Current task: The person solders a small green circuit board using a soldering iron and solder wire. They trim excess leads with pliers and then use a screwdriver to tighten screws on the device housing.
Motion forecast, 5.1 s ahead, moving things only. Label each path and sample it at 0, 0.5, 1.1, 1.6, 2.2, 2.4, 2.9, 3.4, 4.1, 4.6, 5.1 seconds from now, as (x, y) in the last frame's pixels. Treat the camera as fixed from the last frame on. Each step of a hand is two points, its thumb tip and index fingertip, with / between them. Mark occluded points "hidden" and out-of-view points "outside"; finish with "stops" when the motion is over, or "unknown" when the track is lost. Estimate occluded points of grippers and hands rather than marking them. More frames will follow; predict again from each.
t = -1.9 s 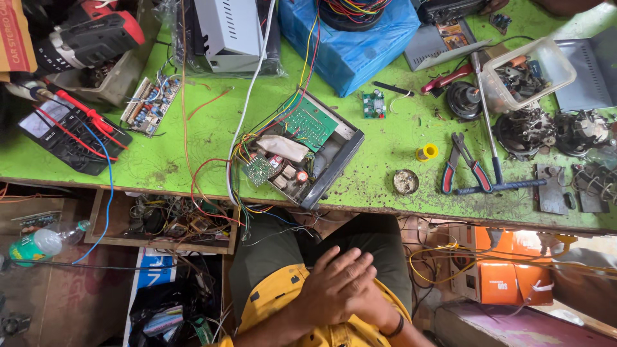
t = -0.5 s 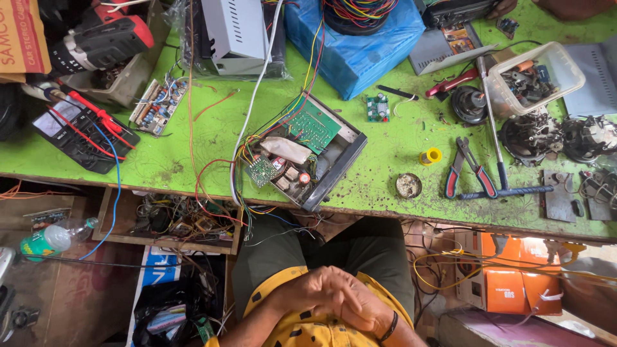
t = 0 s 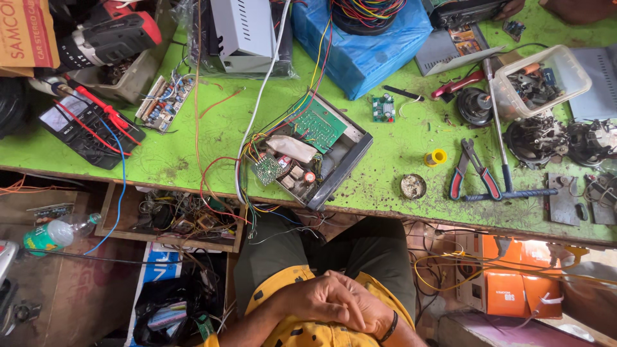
red-handled screwdriver: hidden (461, 27) (391, 126) (507, 121) (385, 283) (392, 287) (378, 238) (370, 237) (375, 230) (379, 228) (375, 233)
left hand: (347, 316)/(359, 325) (338, 260)/(344, 271) (310, 261)/(318, 257) (339, 224)/(324, 187) (368, 258)/(374, 260) (376, 263)/(382, 264) (326, 201)/(316, 170) stops
right hand: (331, 286)/(319, 274) (451, 179)/(447, 174) (393, 86)/(434, 76) (530, 128)/(530, 125) (380, 300)/(372, 286) (382, 305)/(373, 290) (366, 252)/(369, 233) (359, 253)/(361, 237) (374, 239)/(365, 229) (374, 246)/(373, 227) (375, 244)/(362, 236)

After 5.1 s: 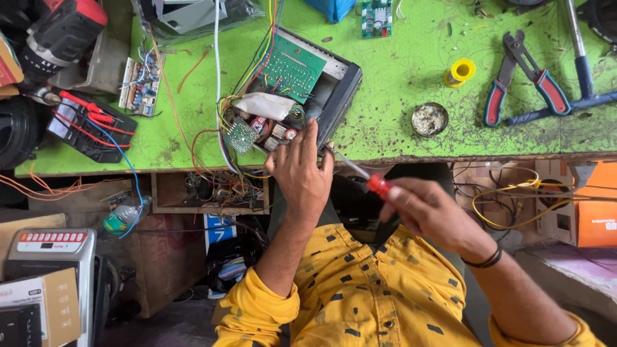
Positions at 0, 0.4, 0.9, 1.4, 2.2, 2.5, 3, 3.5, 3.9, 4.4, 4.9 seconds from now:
right hand: (391, 192)/(378, 184) (384, 198)/(390, 168) (382, 202)/(379, 176) (400, 186)/(390, 173) (391, 195)/(390, 168) (391, 192)/(390, 177) (394, 204)/(392, 178) (418, 193)/(399, 188) (415, 192)/(402, 209) (402, 199)/(408, 180) (411, 201)/(431, 176)

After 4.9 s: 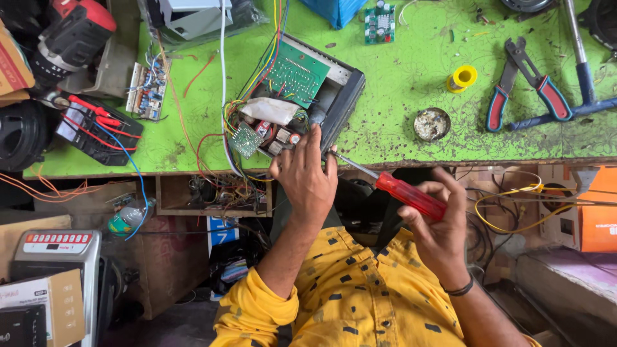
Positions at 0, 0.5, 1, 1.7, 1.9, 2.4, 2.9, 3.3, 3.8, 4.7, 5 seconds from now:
red-handled screwdriver: (386, 182) (386, 184) (386, 182) (482, 160) (497, 143) (502, 180) (416, 148) (410, 138) (411, 145) (417, 138) (410, 143)
left hand: (331, 151)/(314, 125) (331, 152)/(315, 123) (333, 153)/(335, 141) (335, 152)/(333, 148) (386, 148)/(385, 141) (382, 105)/(362, 62) (356, 117)/(348, 63) (356, 110)/(349, 63) (361, 117)/(357, 73) stops
right hand: (413, 205)/(434, 181) (403, 207)/(406, 196) (416, 205)/(422, 178) (496, 187)/(513, 173) (516, 174)/(532, 160) (524, 208)/(534, 193) (447, 169)/(447, 154) (437, 162)/(439, 146) (442, 168)/(444, 152) (437, 164)/(445, 146) (445, 158)/(437, 148)

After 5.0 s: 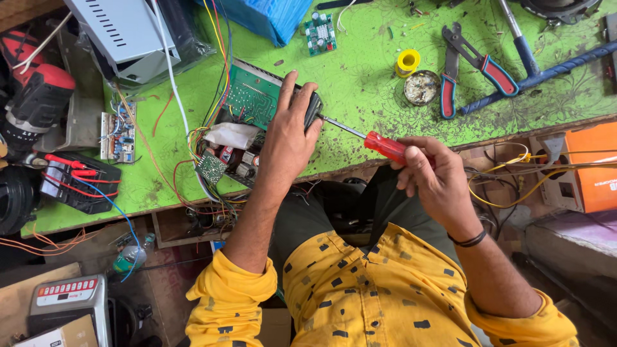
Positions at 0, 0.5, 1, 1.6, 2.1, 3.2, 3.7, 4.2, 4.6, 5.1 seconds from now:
red-handled screwdriver: (374, 142) (378, 135) (380, 133) (375, 142) (382, 133) (386, 135) (386, 132) (387, 133) (537, 66) (512, 53)
left hand: (322, 123)/(313, 83) (323, 124)/(313, 84) (322, 123)/(313, 85) (321, 121)/(313, 83) (324, 120)/(313, 82) (322, 116)/(314, 75) (322, 110)/(325, 94) (326, 109)/(323, 104) (327, 101)/(325, 96) (327, 104)/(322, 98)
right hand: (408, 151)/(402, 141) (397, 155)/(403, 132) (413, 147)/(420, 119) (400, 155)/(408, 136) (410, 151)/(423, 125) (420, 143)/(420, 123) (425, 145)/(431, 121) (413, 152)/(412, 137) (546, 91)/(559, 70) (538, 63)/(579, 42)

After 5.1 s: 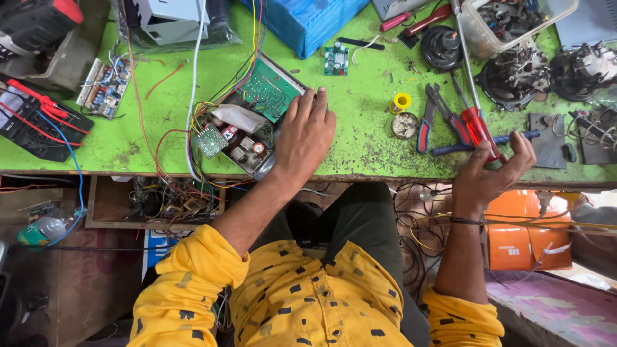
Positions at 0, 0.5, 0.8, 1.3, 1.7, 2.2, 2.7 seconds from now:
small narrow electronic module: hidden hidden hidden hidden hidden (310, 146) (329, 141)
left hand: (326, 121)/(322, 114) (326, 120)/(323, 113) (323, 126)/(319, 124) (374, 107)/(374, 104) (314, 151)/(291, 114) (299, 144)/(296, 114) (298, 153)/(299, 120)
right hand: (488, 133)/(514, 126) (488, 142)/(506, 138) (486, 143)/(501, 140) (487, 142)/(501, 139) (451, 156)/(467, 152) (316, 160)/(327, 120) (351, 139)/(346, 131)

